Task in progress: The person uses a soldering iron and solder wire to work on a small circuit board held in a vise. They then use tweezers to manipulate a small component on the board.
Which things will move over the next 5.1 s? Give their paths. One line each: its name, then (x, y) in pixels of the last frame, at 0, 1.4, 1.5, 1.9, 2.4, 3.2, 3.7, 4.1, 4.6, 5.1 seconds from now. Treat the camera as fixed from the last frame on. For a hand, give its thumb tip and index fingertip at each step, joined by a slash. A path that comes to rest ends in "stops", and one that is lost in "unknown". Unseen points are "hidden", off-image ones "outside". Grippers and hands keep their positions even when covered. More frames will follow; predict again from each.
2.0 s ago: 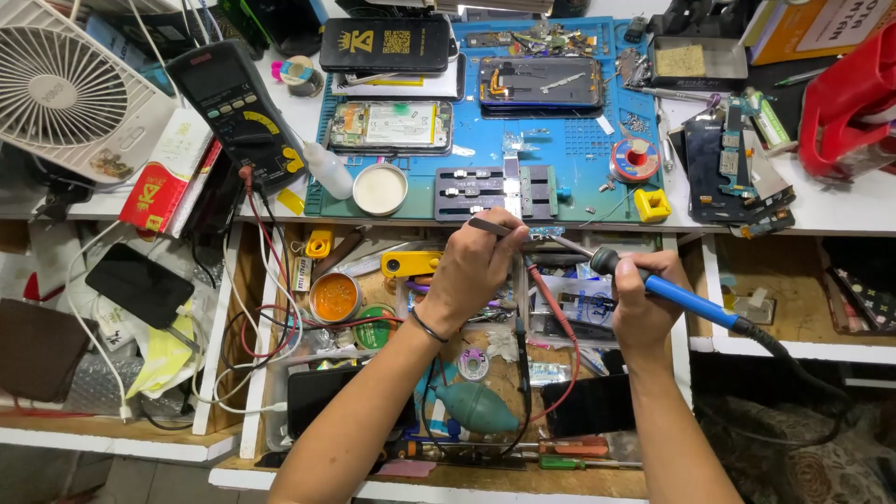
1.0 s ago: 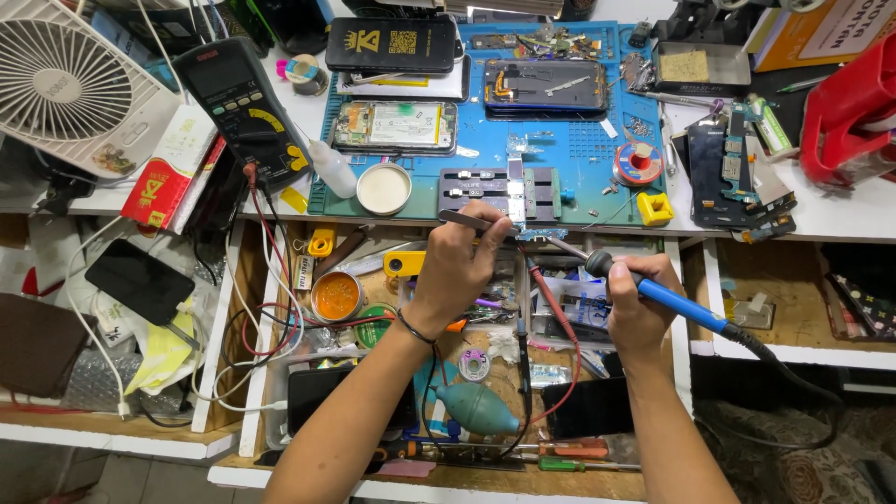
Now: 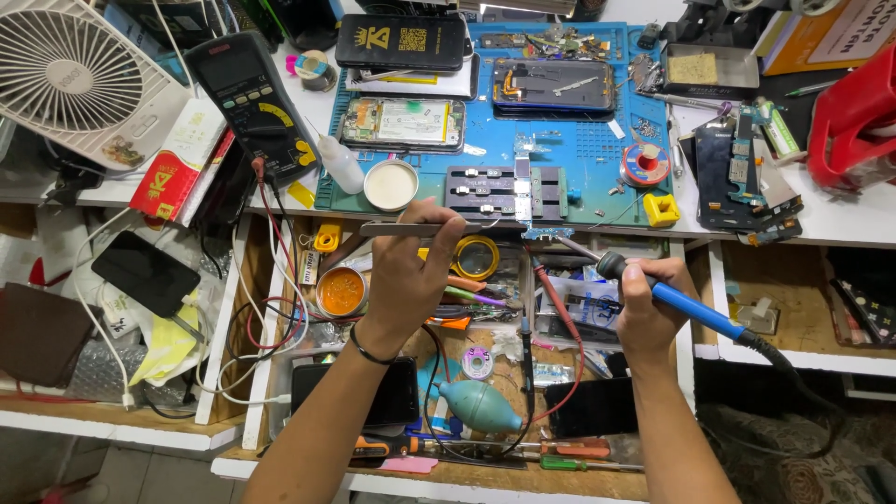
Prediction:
blue soldering iron: (661, 290) (652, 290) (651, 290) (658, 293) (712, 303) (723, 304) (723, 302) (727, 301) stops
metal tweezers: (426, 230) (427, 228) (427, 228) (420, 228) (246, 290) (389, 316) hidden hidden hidden hidden
left hand: (456, 227)/(458, 223) (458, 225)/(460, 218) (461, 222)/(463, 218) (455, 222)/(457, 220) (280, 265)/(291, 254) (401, 326)/(400, 299) (388, 330)/(392, 318) (353, 326)/(370, 336) (487, 362)/(493, 371) (492, 344)/(494, 351)
right hand: (627, 262)/(626, 264) (620, 264)/(620, 265) (620, 265)/(622, 266) (629, 267)/(628, 272) (683, 275)/(692, 284) (692, 272)/(703, 284) (689, 270)/(701, 283) (697, 269)/(705, 283) stops

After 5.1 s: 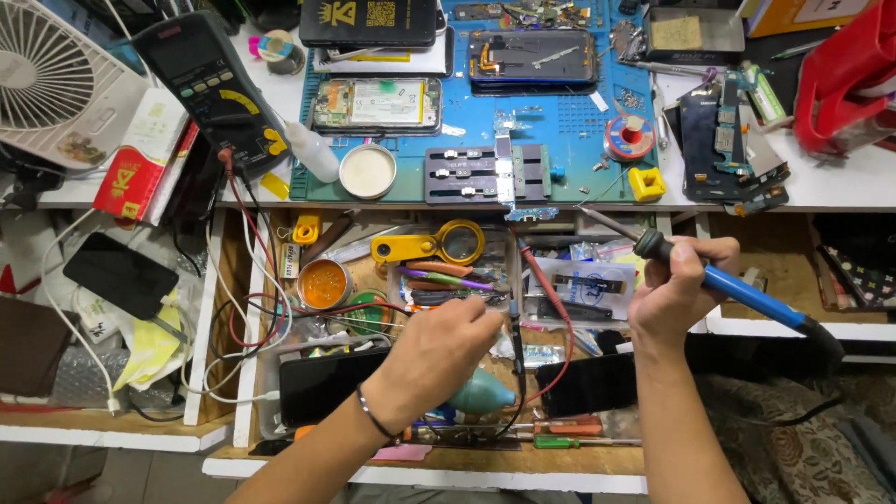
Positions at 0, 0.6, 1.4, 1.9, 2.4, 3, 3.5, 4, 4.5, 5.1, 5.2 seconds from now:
blue soldering iron: (713, 277) (705, 277) (705, 274) (705, 275) (685, 271) (655, 276) (653, 274) (645, 275) stops
small round spool of solder wick: hidden (469, 284) (492, 314) (493, 297) (478, 263) (494, 244) (495, 244) (495, 244) (493, 244) (497, 252) (497, 252)
left hand: (476, 330)/(478, 336) (468, 287)/(473, 288) (490, 305)/(501, 281) (491, 291)/(498, 267) (499, 246)/(497, 252) (514, 230)/(515, 235) (511, 229)/(513, 237) (509, 230)/(513, 240) (511, 232)/(515, 237) stops
right hand: (683, 246)/(687, 260) (676, 246)/(680, 260) (677, 245)/(681, 257) (675, 245)/(678, 257) (652, 242)/(651, 246) (610, 247)/(611, 252) (616, 244)/(614, 251) (608, 244)/(606, 252) (614, 244)/(612, 251) stops

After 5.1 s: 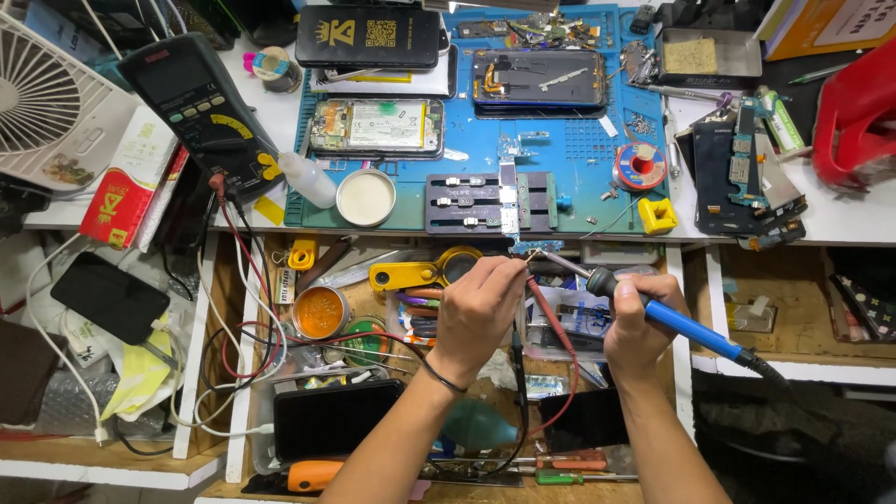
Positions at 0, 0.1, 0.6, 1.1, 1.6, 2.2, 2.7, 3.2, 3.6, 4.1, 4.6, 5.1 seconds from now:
blue soldering iron: (657, 309) (657, 310) (658, 312) (656, 312) (657, 313) (654, 314) (677, 321) (661, 316) stops

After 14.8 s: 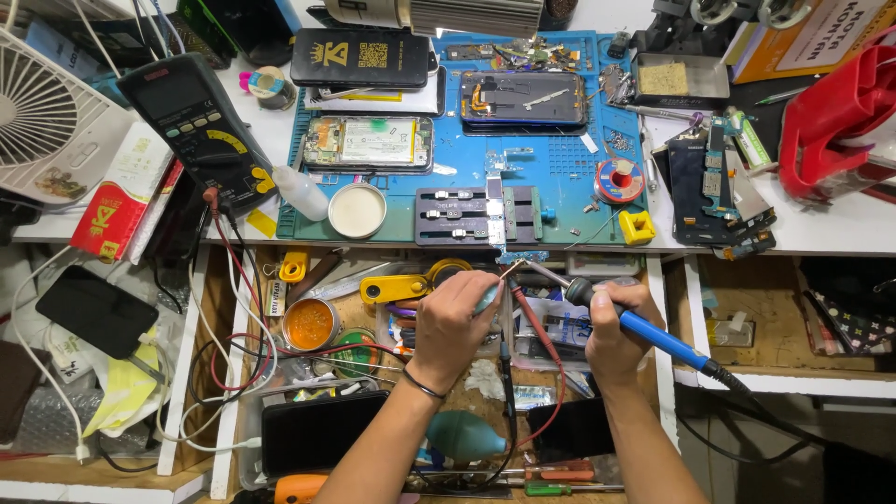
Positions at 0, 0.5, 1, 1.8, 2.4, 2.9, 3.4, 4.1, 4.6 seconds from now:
right hand: (597, 291)/(598, 293) (597, 290)/(596, 295) (598, 290)/(597, 295) (606, 297)/(605, 299) (605, 291)/(603, 294) (603, 293)/(602, 292) (616, 301)/(612, 300) (599, 291)/(599, 293) (597, 292)/(597, 295)

